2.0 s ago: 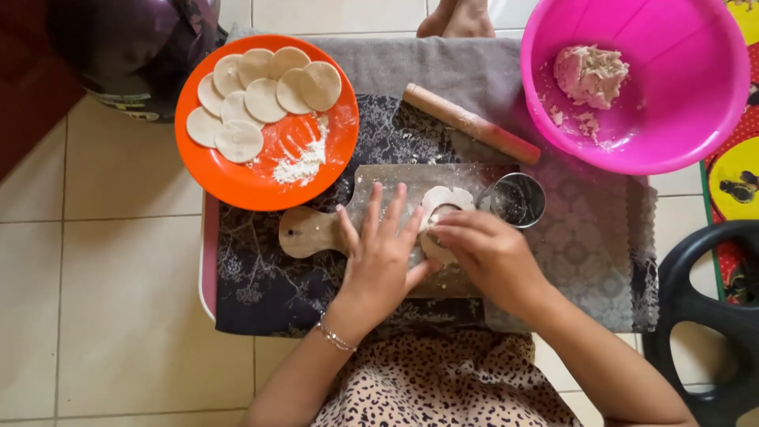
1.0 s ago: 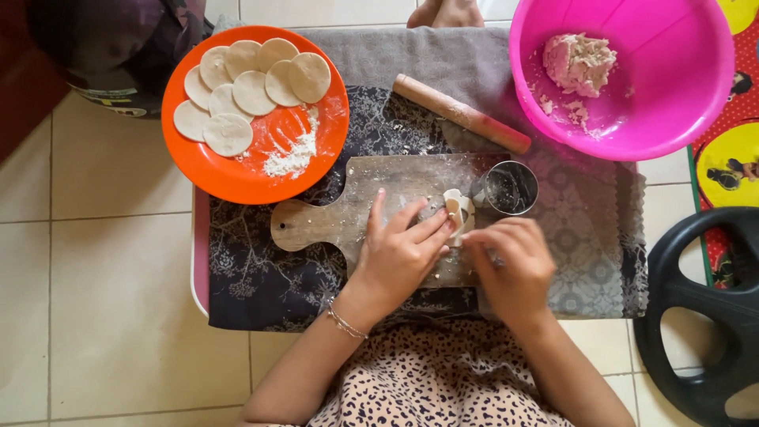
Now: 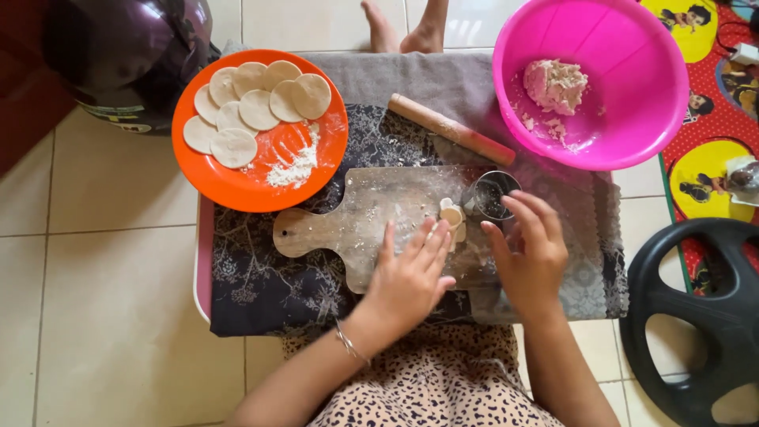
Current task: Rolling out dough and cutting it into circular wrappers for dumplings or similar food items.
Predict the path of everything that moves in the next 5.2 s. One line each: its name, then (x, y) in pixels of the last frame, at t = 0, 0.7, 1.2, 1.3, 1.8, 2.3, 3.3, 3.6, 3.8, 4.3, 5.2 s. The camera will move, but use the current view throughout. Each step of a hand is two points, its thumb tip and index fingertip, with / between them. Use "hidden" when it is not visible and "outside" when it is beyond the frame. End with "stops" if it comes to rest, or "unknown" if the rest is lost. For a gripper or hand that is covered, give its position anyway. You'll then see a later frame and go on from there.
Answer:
small piece of dough: (452, 221) (452, 233) (422, 225) (422, 225) (418, 231) (439, 222) (479, 205) (472, 197) (468, 191) (457, 177) (429, 188)
round metal dough cutter: (495, 196) (560, 200) stops
left hand: (455, 276)/(449, 236) (448, 262)/(453, 219) (428, 264)/(412, 211) (411, 242)/(398, 208) (365, 242)/(378, 227) (349, 248)/(379, 233) (354, 232)/(376, 228) (411, 180)/(411, 177) (409, 170)/(405, 169) (430, 190)/(418, 172) (438, 200)/(439, 161)
right hand: (487, 219)/(500, 203) (543, 221)/(555, 211) (418, 255)/(415, 232) (417, 250)/(412, 236) (417, 252)/(410, 239) (425, 237)/(418, 227) (472, 142)/(486, 185) (479, 133)/(479, 180) (492, 118)/(488, 180) (448, 186)/(437, 153) (448, 193)/(435, 143)

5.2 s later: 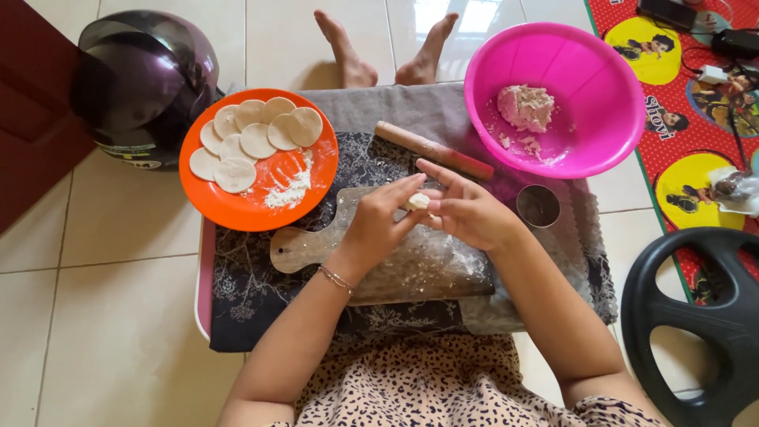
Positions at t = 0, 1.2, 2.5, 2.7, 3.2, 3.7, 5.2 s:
small piece of dough: (417, 202) (354, 174) (340, 192) (337, 195) (349, 186) (359, 177) hidden
left hand: (425, 212)/(424, 175) (370, 170)/(371, 154) (306, 153)/(322, 186) (317, 153)/(338, 163) (309, 155)/(325, 186) (347, 163)/(352, 156) (359, 160)/(364, 164)
right hand: (435, 206)/(421, 161) (428, 226)/(402, 197) (399, 228)/(385, 236) (416, 200)/(391, 195) (436, 173)/(421, 178) (438, 178)/(425, 187) (443, 162)/(432, 164)

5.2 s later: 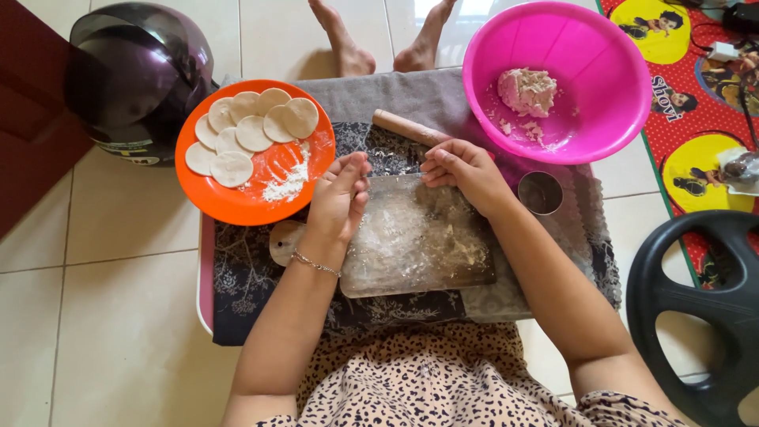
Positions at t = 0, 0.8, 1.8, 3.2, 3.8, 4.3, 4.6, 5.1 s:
small piece of dough: hidden (354, 179) (358, 192) (355, 193) (354, 196) (352, 199) (361, 198) (374, 196)
left hand: (355, 152)/(360, 156) (352, 152)/(363, 154) (352, 170)/(358, 170) (347, 164)/(360, 168) (321, 165)/(332, 204) (345, 166)/(356, 168) (317, 160)/(337, 206) (360, 178)/(377, 175)
right hand: (441, 152)/(430, 154) (441, 151)/(430, 153) (457, 163)/(444, 161) (466, 162)/(437, 169) stops

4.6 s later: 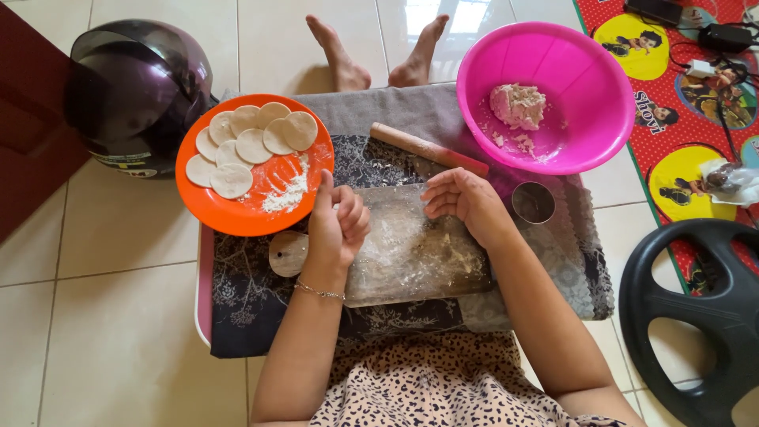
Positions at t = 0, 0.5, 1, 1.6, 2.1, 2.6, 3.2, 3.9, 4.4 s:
small piece of dough: (359, 209) (372, 207) hidden hidden (344, 203) (342, 204) (340, 206) (348, 206) (354, 207)
left hand: (317, 172)/(336, 217) (359, 190)/(375, 187) (358, 190)/(365, 186) (316, 177)/(328, 221) (333, 175)/(349, 182) (294, 180)/(322, 218) (326, 176)/(343, 187) (315, 177)/(328, 215) (349, 181)/(358, 177)

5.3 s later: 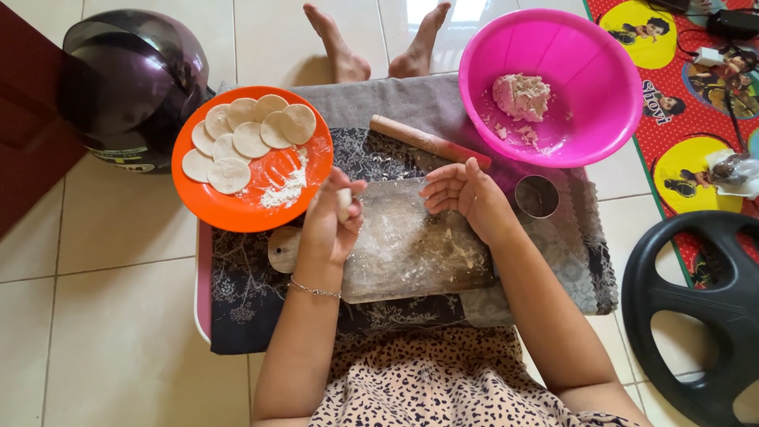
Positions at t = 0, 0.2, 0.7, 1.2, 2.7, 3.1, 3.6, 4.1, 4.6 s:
small piece of dough: (344, 204) (338, 209) (344, 206) (351, 204) hidden (377, 197) (399, 189) (461, 177) (465, 175)
left hand: (330, 168)/(341, 181) (327, 168)/(338, 178) (307, 175)/(320, 207) (349, 178)/(355, 173) (296, 173)/(322, 216) (370, 191)/(379, 174) (386, 189)/(387, 173) (350, 165)/(370, 156) (336, 158)/(359, 153)
right hand: (476, 157)/(430, 175) (475, 157)/(429, 175) (475, 159)/(428, 177) (475, 160)/(429, 176) (479, 158)/(430, 177) (442, 182)/(432, 176) (402, 200)/(399, 173) (455, 153)/(445, 155) (506, 128)/(481, 181)

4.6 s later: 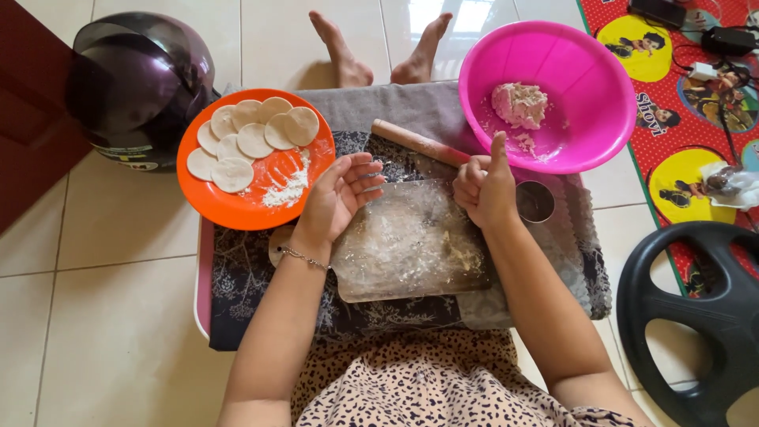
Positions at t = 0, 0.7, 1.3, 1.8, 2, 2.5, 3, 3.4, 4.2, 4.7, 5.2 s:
small piece of dough: (468, 179) (474, 177) hidden hidden hidden (480, 201) (447, 201) (455, 196) (470, 186) (465, 190) (460, 194)
right hand: (509, 133)/(484, 183) (477, 144)/(462, 164) (488, 130)/(475, 181) (506, 157)/(494, 206) (484, 160)/(476, 196) (482, 165)/(476, 204) (455, 189)/(432, 182) (461, 180)/(449, 178) (479, 170)/(459, 173) (523, 157)/(500, 203) (452, 202)/(444, 187)

